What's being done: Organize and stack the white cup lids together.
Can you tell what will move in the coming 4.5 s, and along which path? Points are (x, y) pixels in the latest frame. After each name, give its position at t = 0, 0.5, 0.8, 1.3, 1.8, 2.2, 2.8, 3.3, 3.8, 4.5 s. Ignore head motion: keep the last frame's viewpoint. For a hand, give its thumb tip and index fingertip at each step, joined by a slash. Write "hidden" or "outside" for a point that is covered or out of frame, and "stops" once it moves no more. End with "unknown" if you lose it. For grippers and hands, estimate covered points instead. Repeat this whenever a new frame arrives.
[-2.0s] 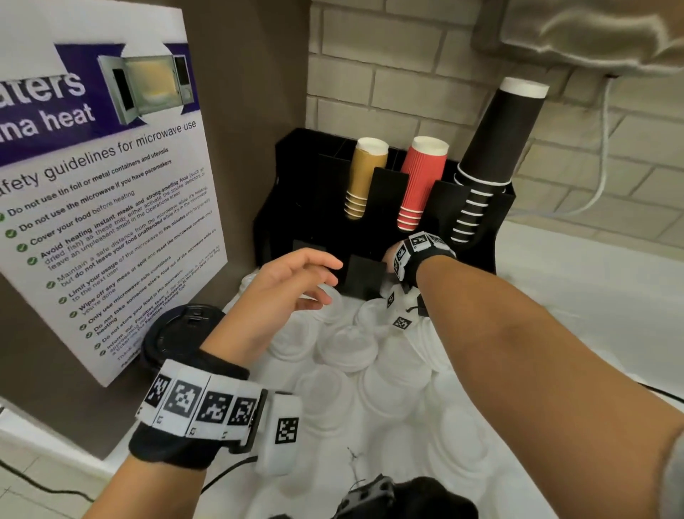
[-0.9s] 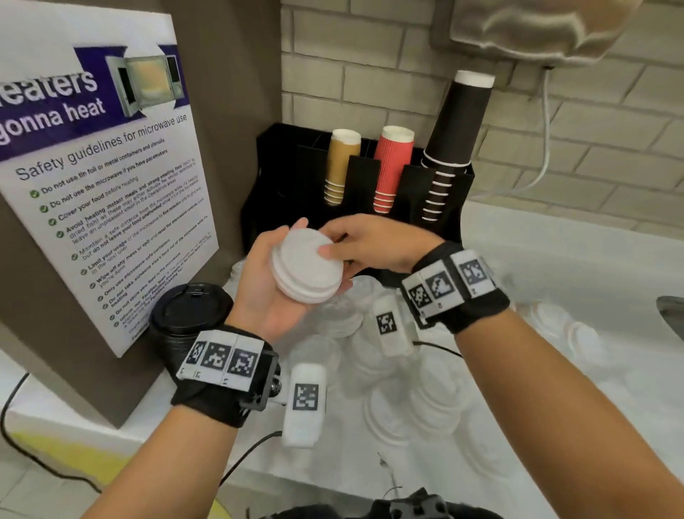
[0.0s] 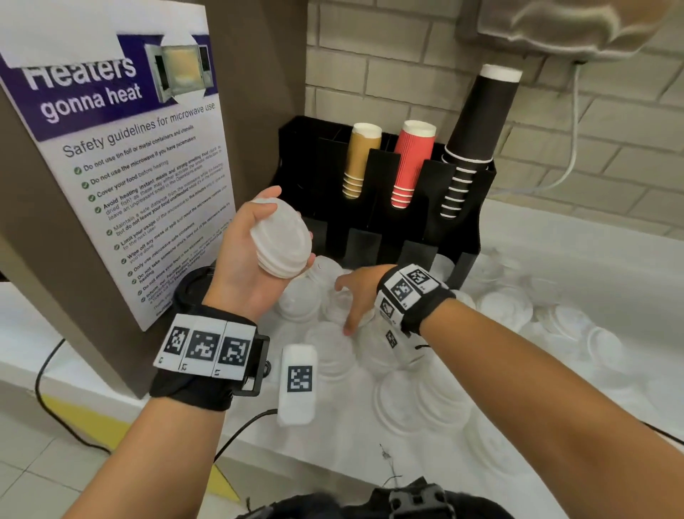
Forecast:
stack of white cup lids: (281, 238) (277, 237) (282, 236) (279, 228) (293, 248) (326, 261) (313, 255) (285, 232) (279, 229) (303, 252)
small white cup lid: (361, 290) (353, 296) (358, 272) (362, 276) (368, 280) (373, 284) (373, 284) (373, 284) (373, 284) hidden
white cup lid: (338, 307) (338, 307) (338, 307) (339, 307) (353, 268) (340, 259) hidden hidden hidden hidden
white cup lid: (329, 348) (329, 348) (329, 348) (329, 348) (329, 348) (329, 348) (329, 348) hidden hidden (338, 242)
left hand: (274, 207)/(284, 189) (270, 207)/(280, 188) (275, 206)/(285, 188) (280, 206)/(292, 200) (303, 219)/(307, 216) (331, 224)/(347, 226) (325, 221)/(333, 228) (295, 199)/(300, 199) (288, 196)/(296, 194) (315, 214)/(324, 217)
right hand: (346, 334)/(338, 288) (360, 313)/(341, 283) (360, 287)/(348, 245) (353, 333)/(323, 291) (352, 239)/(341, 254) (335, 221)/(324, 223) (337, 250)/(334, 228) (321, 368)/(317, 315) (316, 367)/(324, 326) (334, 249)/(335, 216)

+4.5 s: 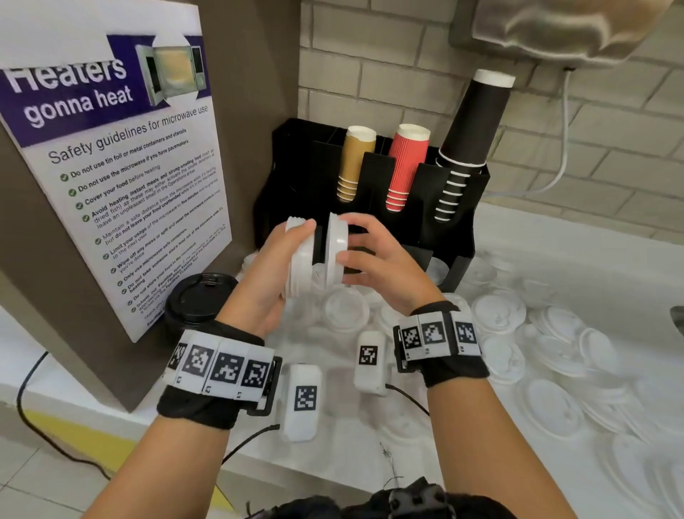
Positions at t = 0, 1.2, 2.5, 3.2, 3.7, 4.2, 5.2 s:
stack of white cup lids: (299, 258) (236, 230) (239, 217) (228, 222) (247, 226) (267, 233) (230, 217)
white cup lid: (300, 311) (285, 310) hidden hidden hidden hidden hidden
white cup lid: hidden hidden hidden (294, 305) (301, 220) (282, 232) hidden
white cup lid: hidden hidden hidden hidden (289, 277) (289, 277) (265, 282)
left hand: (312, 220)/(321, 222) (246, 198)/(250, 197) (229, 173)/(243, 179) (218, 181)/(233, 182) (250, 192)/(274, 194) (275, 191)/(283, 194) (235, 186)/(234, 180)
right hand: (332, 256)/(332, 222) (304, 327)/(273, 291) (316, 351)/(297, 314) (300, 322)/(296, 287) (302, 215)/(299, 197) (282, 242)/(278, 197) (266, 325)/(257, 290)

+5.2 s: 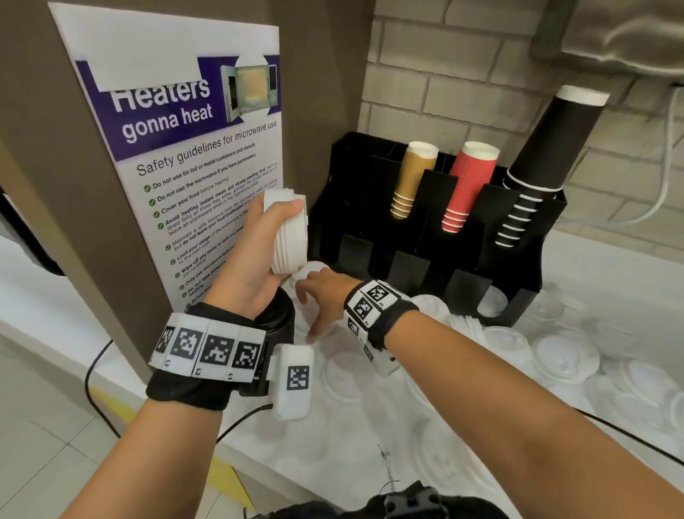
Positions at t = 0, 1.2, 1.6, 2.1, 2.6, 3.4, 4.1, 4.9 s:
stack of white cup lids: (287, 231) (371, 271) (377, 271) (375, 252) (383, 265) (405, 310) (410, 297) (375, 268)
white cup lid: (311, 294) (390, 272) hidden hidden hidden hidden hidden hidden
white cup lid: (442, 456) (442, 456) (442, 456) (442, 456) (428, 455) (439, 313) (427, 295) hidden
left hand: (296, 202)/(295, 194) (385, 244)/(382, 226) (398, 254)/(386, 228) (396, 232)/(382, 207) (403, 249)/(387, 220) (412, 274)/(427, 280) (420, 268)/(433, 265) (382, 244)/(381, 239)
right hand: (308, 339)/(303, 301) (388, 282)/(389, 234) (403, 276)/(399, 237) (426, 405)/(411, 365) (447, 483)/(415, 402) (437, 342)/(440, 275) (423, 326)/(425, 254) (428, 387)/(409, 343)

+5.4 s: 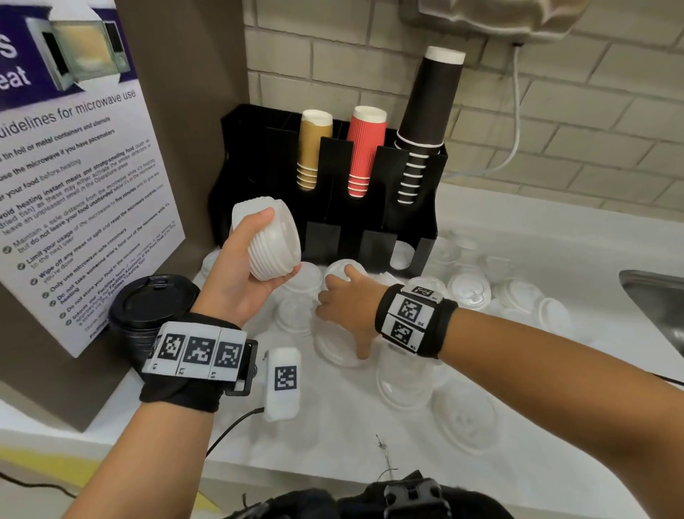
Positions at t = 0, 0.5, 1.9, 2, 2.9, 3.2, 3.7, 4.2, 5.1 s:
stack of white cup lids: (269, 239) (277, 249) (272, 250) (269, 250) (260, 244) (266, 245) (329, 265) (353, 274) (303, 260)
small white cup lid: (344, 273) (344, 273) (344, 273) (344, 273) (324, 275) (337, 247) (362, 258) (378, 276) hidden
white cup lid: (339, 341) (358, 228) (289, 245) (286, 244) hidden hidden hidden hidden hidden
left hand: (271, 215)/(272, 209) (284, 228)/(282, 216) (273, 228)/(272, 215) (271, 228)/(269, 215) (266, 221)/(261, 211) (272, 222)/(266, 211) (341, 245)/(339, 235) (366, 254)/(353, 237) (316, 242)/(299, 224)
right hand: (357, 354)/(320, 313) (353, 246)/(359, 200) (368, 279)/(376, 271) (368, 283)/(370, 270) (323, 295)/(317, 261) (333, 264)/(329, 221) (362, 267)/(358, 219) (371, 285)/(375, 235) (366, 292)/(368, 271)

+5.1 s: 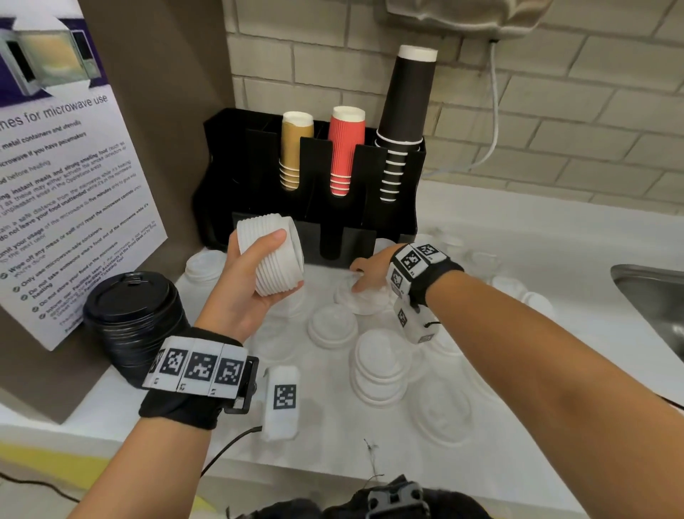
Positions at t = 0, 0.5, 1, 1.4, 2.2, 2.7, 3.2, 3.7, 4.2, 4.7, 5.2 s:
stack of white cup lids: (273, 255) (262, 243) (262, 242) (288, 252) (340, 269) (300, 253) (288, 252) (292, 251) (287, 249) (307, 256) (333, 264)
white cup lid: (361, 293) (317, 269) (303, 289) hidden hidden hidden hidden hidden hidden hidden hidden
white cup lid: hidden (355, 295) (354, 295) (342, 239) (361, 270) hidden hidden hidden hidden hidden hidden
small white cup lid: (382, 354) (382, 354) (382, 354) (382, 354) (382, 354) (373, 355) (353, 288) (347, 284) (347, 284) (347, 284) hidden
white cup lid: hidden hidden hidden hidden hidden (368, 373) (368, 373) (364, 359) (382, 329) (389, 326) (356, 253)
left hand: (280, 237)/(270, 221) (267, 224)/(263, 211) (266, 221)/(263, 211) (295, 234)/(293, 225) (354, 257)/(348, 239) (308, 238)/(299, 225) (294, 238)/(288, 225) (296, 236)/(291, 222) (292, 234)/(288, 221) (315, 244)/(308, 228) (344, 254)/(332, 234)
right hand: (346, 288)/(351, 269) (310, 280)/(308, 244) (365, 310)/(342, 284) (345, 251)/(338, 220) (358, 287)/(367, 233) (383, 395)/(349, 334) (353, 322)/(343, 264) (391, 386)/(358, 330) (394, 355)/(385, 308) (393, 343)/(380, 307) (365, 275)/(362, 235)

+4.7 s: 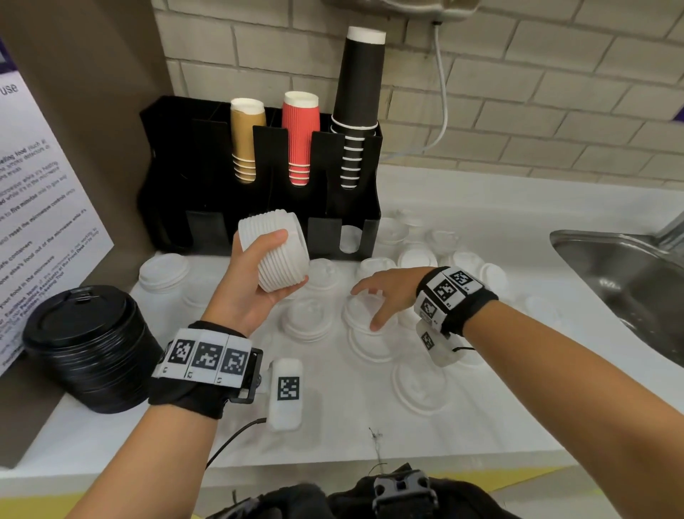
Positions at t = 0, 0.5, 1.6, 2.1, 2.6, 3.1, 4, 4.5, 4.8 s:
stack of white cup lids: (276, 250) (303, 257) (293, 249) (301, 257) (310, 257) (348, 316) (347, 344) (351, 338) (351, 337)
white cup lid: (367, 311) (334, 245) hidden hidden hidden hidden hidden hidden hidden
white cup lid: (373, 341) (373, 341) (368, 336) (357, 249) (335, 255) hidden hidden hidden hidden
large white cup lid: (421, 383) (421, 383) (421, 383) (421, 383) (421, 383) (421, 383) (421, 383) (413, 380) (422, 352)
left hand: (283, 238)/(272, 222) (314, 245)/(298, 225) (301, 237)/(285, 219) (311, 245)/(295, 226) (318, 245)/(302, 224) (347, 277)/(362, 284) (339, 318)/(351, 328) (366, 361)/(360, 290) (352, 362)/(350, 286)
right hand: (369, 327)/(352, 294) (337, 265)/(330, 224) (385, 358)/(355, 315) (359, 263)/(352, 222) (337, 273)/(330, 224) (353, 310)/(348, 269) (334, 352)/(336, 311) (418, 411)/(394, 352) (416, 376)/(403, 323)

